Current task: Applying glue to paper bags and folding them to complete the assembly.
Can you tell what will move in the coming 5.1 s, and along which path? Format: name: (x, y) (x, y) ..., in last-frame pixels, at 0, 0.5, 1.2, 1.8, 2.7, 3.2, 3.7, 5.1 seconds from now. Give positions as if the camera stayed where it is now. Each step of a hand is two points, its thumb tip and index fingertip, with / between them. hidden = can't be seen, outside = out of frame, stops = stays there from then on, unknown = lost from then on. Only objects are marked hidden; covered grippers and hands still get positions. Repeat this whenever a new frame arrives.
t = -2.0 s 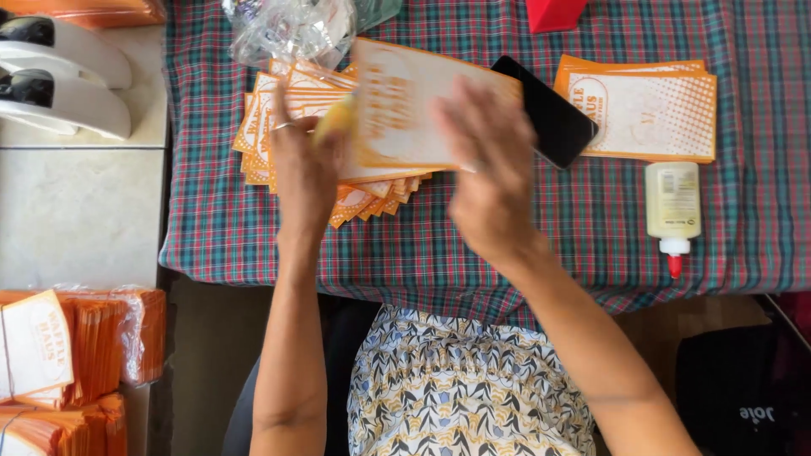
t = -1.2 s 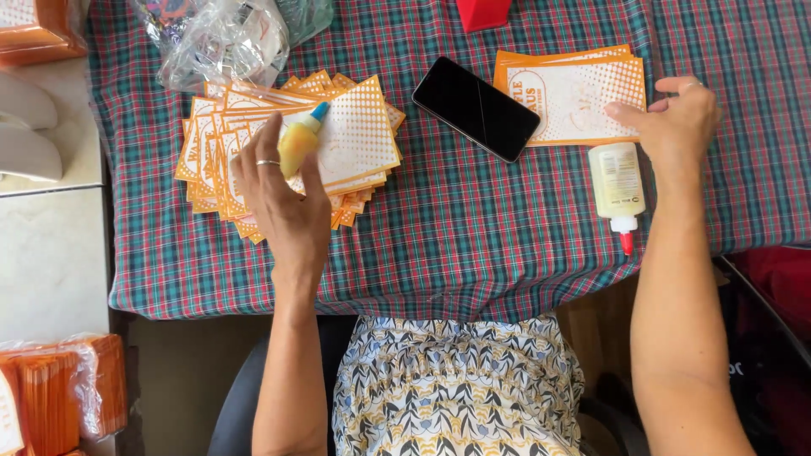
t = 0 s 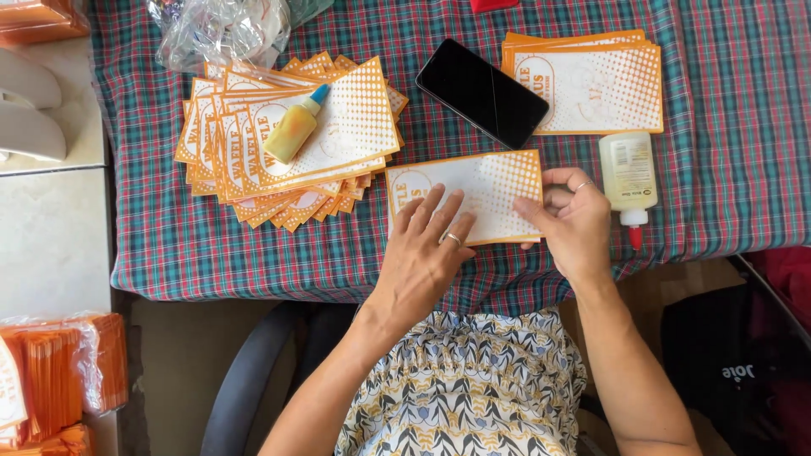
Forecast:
large glue bottle with red nozzle: (630, 180) (630, 180) (630, 180) (667, 166) (611, 178) (703, 222) (595, 169) (566, 243)
orange and white paper bag: (465, 199) (469, 194) (466, 188) (465, 182) (462, 183) (464, 179) (462, 185) (462, 188)
left hand: (474, 249)/(472, 215) (466, 213)/(461, 214) (456, 227)/(478, 205) (513, 208)/(499, 157) (517, 222)/(497, 159) (518, 225)/(499, 162) (515, 230)/(498, 161) (500, 202)/(505, 186)
right hand: (516, 195)/(538, 176) (573, 187)/(573, 182) (530, 212)/(495, 197) (629, 173)/(665, 143) (599, 185)/(644, 169) (649, 224)/(701, 222) (582, 175)/(617, 168) (556, 246)/(583, 238)

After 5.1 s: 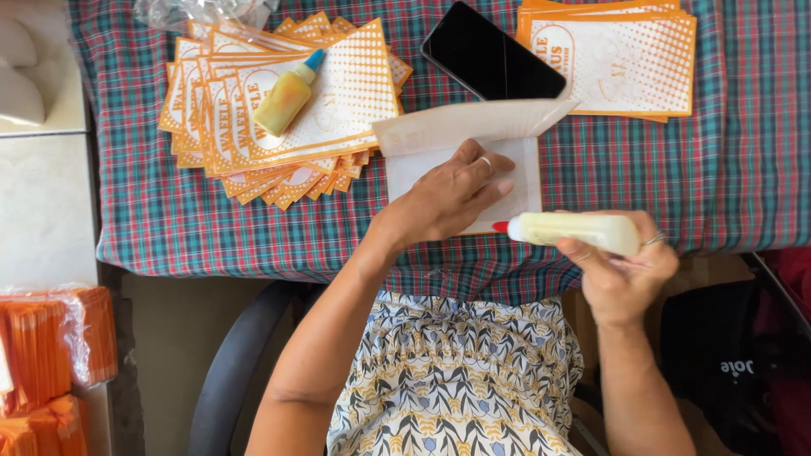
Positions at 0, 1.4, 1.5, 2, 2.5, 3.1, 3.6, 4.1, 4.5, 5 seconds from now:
small yellow glue bottle with blue cap: (286, 99) (286, 99) (286, 99) (286, 99) (286, 99) (286, 99) (286, 99) (279, 90) (225, 67) (296, 83)
large glue bottle with red nozzle: (573, 232) (639, 171) stops
orange and white paper bag: (464, 167) (464, 186) (463, 187) (463, 185) (464, 186) (466, 187) (461, 187) (435, 167) (314, 97) (314, 98)
left hand: (505, 184)/(512, 168) (415, 243)/(426, 229) (418, 240)/(426, 225) (419, 233)/(421, 215) (421, 234)/(417, 209) (423, 182)/(419, 146) (390, 196)/(389, 160) (277, 104)/(247, 72) (239, 94)/(199, 71) (344, 108)/(322, 86)
right hand: (562, 235)/(592, 227) (536, 225)/(532, 224) (536, 223)/(529, 220) (534, 223)/(528, 217) (531, 233)/(531, 147) (532, 231)/(529, 146) (466, 264)/(476, 184) (501, 177)/(464, 155) (312, 165)/(331, 107) (645, 74)/(695, 51)

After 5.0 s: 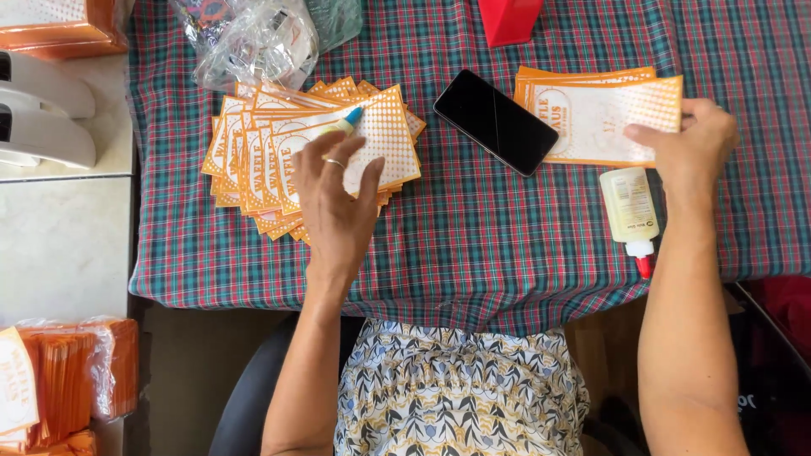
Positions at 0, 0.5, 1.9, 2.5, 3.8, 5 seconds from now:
large glue bottle with red nozzle: (630, 212) (630, 212) (630, 212) (630, 212) (616, 189) (635, 258)
orange and white paper bag: (607, 122) (614, 159) (491, 227) (482, 227) (481, 215) (482, 212)
left hand: (378, 158)/(361, 141) (421, 203)/(421, 197) (472, 224)/(473, 224) (512, 238)/(510, 212) (525, 244)/(510, 187) (525, 245)/(512, 187)
right hand: (630, 129)/(670, 111) (650, 164)/(673, 148) (553, 245)/(535, 241) (607, 224)/(651, 188) (592, 194)/(625, 173) (610, 262)/(639, 260)

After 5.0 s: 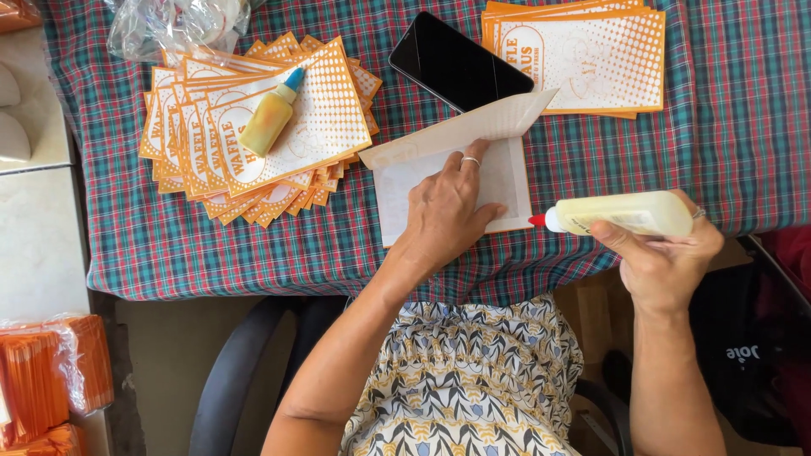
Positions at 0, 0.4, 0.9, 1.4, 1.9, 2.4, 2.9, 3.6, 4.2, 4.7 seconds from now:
large glue bottle with red nozzle: (618, 215) (556, 231) (455, 242) (655, 150) (631, 149) stops
orange and white paper bag: (452, 175) (453, 188) (451, 188) (457, 192) (453, 192) (451, 190) (453, 192) (452, 193) (445, 199) (396, 45)
left hand: (502, 207)/(484, 144) (476, 188)/(474, 174) (474, 174)/(482, 172) (495, 275)/(498, 269) (410, 244)/(414, 235) (410, 241)/(413, 229) (408, 239)/(410, 227) (395, 184)/(382, 149) (411, 206)/(384, 162) (280, 124)/(208, 72)
right hand: (593, 221)/(626, 217) (539, 237)/(561, 227) (437, 251)/(453, 234) (650, 145)/(690, 126) (521, 227)/(513, 226) (517, 224)/(509, 223) (525, 224)/(514, 145) (526, 234)/(515, 145) (444, 277)/(437, 218) (436, 86)/(416, 55)

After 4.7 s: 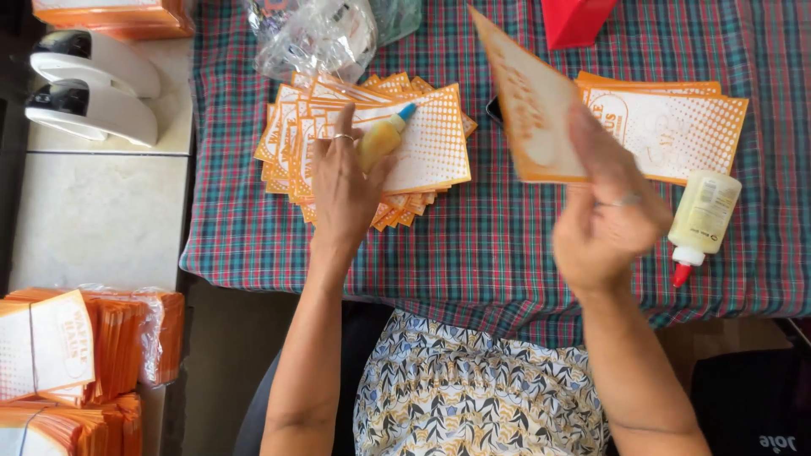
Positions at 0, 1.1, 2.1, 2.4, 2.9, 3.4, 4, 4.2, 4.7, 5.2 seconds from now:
large glue bottle with red nozzle: (702, 220) (702, 220) (702, 220) (702, 220) (702, 220) (702, 220) (759, 225) (706, 234) (661, 229) (741, 266)
orange and white paper bag: (539, 111) (397, 149) stops
orange and white paper bag: (663, 134) (687, 144) (525, 237) (524, 240) (527, 239) (531, 220) (525, 218) (522, 211) (518, 205) (523, 204)
left hand: (387, 154)/(344, 104) (394, 159)/(384, 137) (521, 289)/(519, 261) (525, 280)/(518, 272) (514, 257)/(504, 253) (593, 310)/(588, 300) (569, 255)/(567, 203) (568, 258)/(564, 201) (560, 263)/(561, 194) (566, 261)/(567, 200)
right hand: (575, 151)/(568, 125) (718, 150)/(744, 135) (564, 243)/(582, 221) (625, 246)/(636, 219) (642, 267)/(618, 276) (606, 258)/(570, 229) (705, 237)/(740, 218) (677, 244)/(712, 225) (635, 236)/(673, 225) (714, 256)/(750, 269)

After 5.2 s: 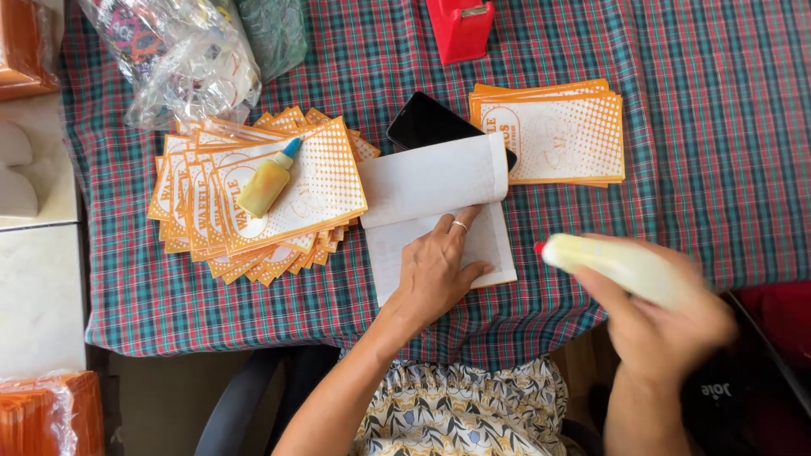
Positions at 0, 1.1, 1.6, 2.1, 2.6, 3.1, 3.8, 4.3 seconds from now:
large glue bottle with red nozzle: (617, 266) (565, 221) (573, 247) (568, 275) (442, 299) (610, 211) (599, 210) (599, 210)
orange and white paper bag: (437, 215) (435, 219) (434, 219) (436, 217) (432, 218) (437, 224) (436, 252) (436, 251)
left hand: (486, 265)/(476, 207) (485, 265)/(475, 206) (486, 266)/(473, 207) (471, 250)/(477, 220) (460, 234)/(474, 232) (478, 223)/(448, 174) (420, 308)/(427, 298) (417, 298)/(418, 292)
right hand: (598, 255)/(629, 265) (553, 225)/(581, 219) (560, 252)/(587, 240) (553, 280)/(580, 272) (429, 308)/(446, 281) (612, 203)/(642, 191) (513, 275)/(504, 280) (498, 278)/(491, 280)

